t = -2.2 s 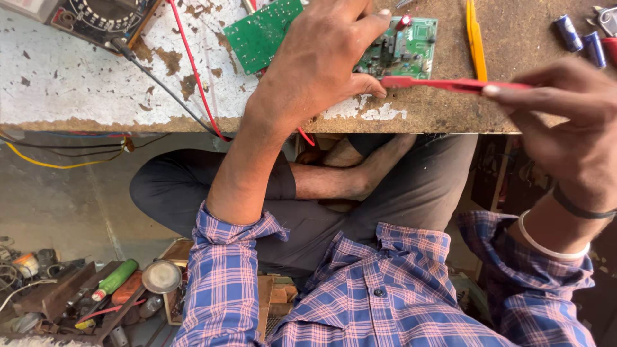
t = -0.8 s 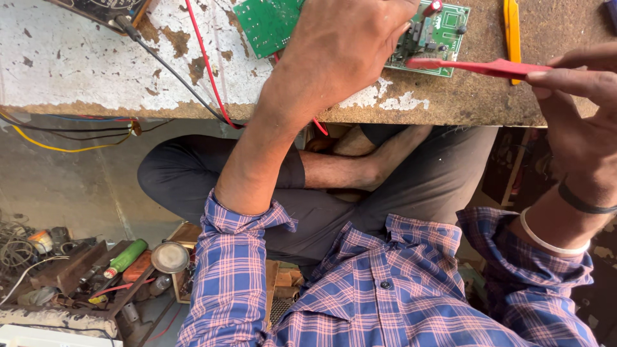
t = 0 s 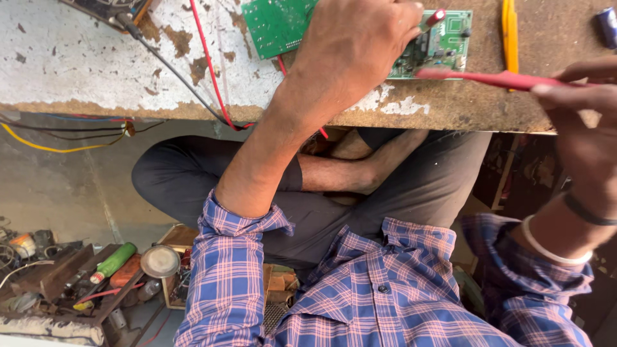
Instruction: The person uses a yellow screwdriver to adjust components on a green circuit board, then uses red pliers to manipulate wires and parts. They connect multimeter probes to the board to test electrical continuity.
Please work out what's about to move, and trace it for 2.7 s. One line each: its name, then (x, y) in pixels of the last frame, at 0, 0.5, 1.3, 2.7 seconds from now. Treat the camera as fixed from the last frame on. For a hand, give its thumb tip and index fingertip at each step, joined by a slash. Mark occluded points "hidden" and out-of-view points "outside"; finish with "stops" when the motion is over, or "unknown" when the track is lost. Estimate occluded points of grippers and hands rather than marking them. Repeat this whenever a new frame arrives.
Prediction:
red toothbrush: (509, 80) (491, 86) (499, 88) outside
green circuit board with capacitors and chips: (436, 45) (456, 37) (452, 42) (454, 36)
left hand: (416, 31)/(403, 27) (433, 27)/(432, 11) (432, 32)/(433, 13) (440, 23)/outside
right hand: (522, 98)/(524, 97) (528, 107)/(528, 89) (533, 111)/(535, 92) (559, 105)/(565, 95)

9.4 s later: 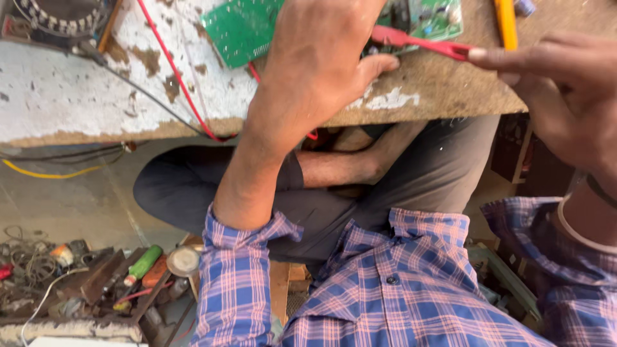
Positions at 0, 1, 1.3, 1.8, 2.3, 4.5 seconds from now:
red toothbrush: (451, 49) (564, 8) (570, 4) (446, 83) (408, 82) (491, 21)
green circuit board with capacitors and chips: (419, 17) (424, 14) (422, 20) (422, 11) (416, 29) (404, 40)
left hand: (397, 68)/(392, 1) (399, 82)/outside (401, 86)/outside (382, 81)/outside (374, 60)/(356, 48) (365, 47)/(368, 36)
right hand: (515, 76)/(493, 63) (584, 50)/(586, 34) (584, 55)/(589, 33) (472, 126)/(466, 95) (432, 143)/(425, 102) (531, 56)/(522, 51)

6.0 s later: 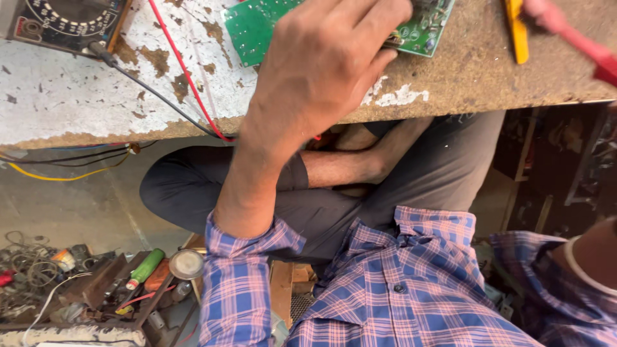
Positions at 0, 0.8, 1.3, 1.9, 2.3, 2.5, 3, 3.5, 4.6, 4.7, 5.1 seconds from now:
red toothbrush: (593, 53) (486, 56) (452, 47) (438, 35) (564, 26) (502, 65) (434, 55) (411, 38) (470, 40) (447, 40) outside
green circuit board with capacitors and chips: (422, 21) (439, 11) (415, 10) (404, 10) (410, 7) (422, 10) outside outside (409, 2) stops
left hand: (385, 54)/(396, 18) (379, 54)/(379, 43) (380, 51)/(378, 32) (373, 50)/(376, 33) (395, 65)/(384, 29) (398, 68)/(389, 2) (410, 36)/outside (412, 38)/outside unknown
right hand: (556, 123)/(555, 106) (514, 87)/(505, 68) (490, 102)/(481, 75) (471, 75)/(445, 44) (545, 100)/(541, 68) (522, 120)/(529, 93) (457, 108)/(453, 77) (422, 104)/(418, 64) (496, 80)/(476, 46) (485, 79)/(467, 48) (493, 35)/(477, 22)

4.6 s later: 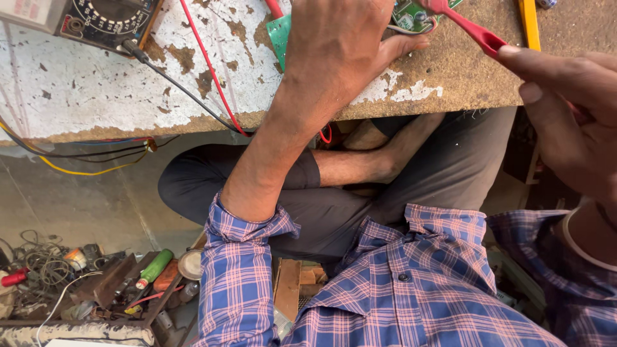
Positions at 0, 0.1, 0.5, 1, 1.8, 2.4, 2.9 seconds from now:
red toothbrush: (487, 40) (464, 41) outside outside (480, 5) (497, 1) outside
right hand: (513, 79)/(493, 46) (501, 78)/(484, 49) (510, 36)/(493, 23) (536, 21)/(514, 16) (521, 19)/(500, 15) (524, 19)/(502, 17) (519, 17)/(500, 14)

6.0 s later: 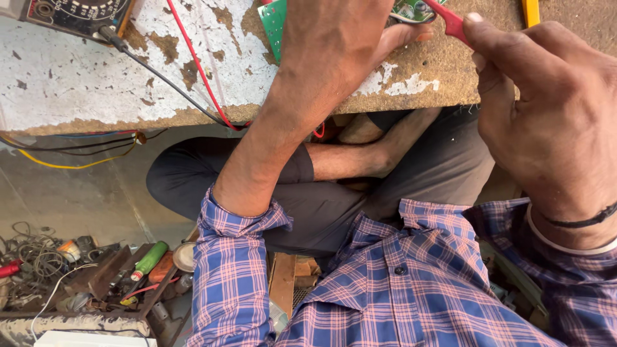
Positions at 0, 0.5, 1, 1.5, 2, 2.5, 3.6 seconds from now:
red toothbrush: (455, 25) (528, 36) outside outside outside hidden hidden
green circuit board with capacitors and chips: hidden (423, 7) (418, 6) (413, 2) (401, 4) (386, 7) (386, 7)
green circuit board with solder side and metal knobs: (273, 24) (273, 24) (273, 24) (273, 24) (273, 24) (310, 23) (380, 15)
right hand: (488, 58)/(480, 37) (555, 45)/(547, 26) (530, 23)/(519, 4) (546, 4)/outside (533, 12)/outside (535, 14)/outside outside

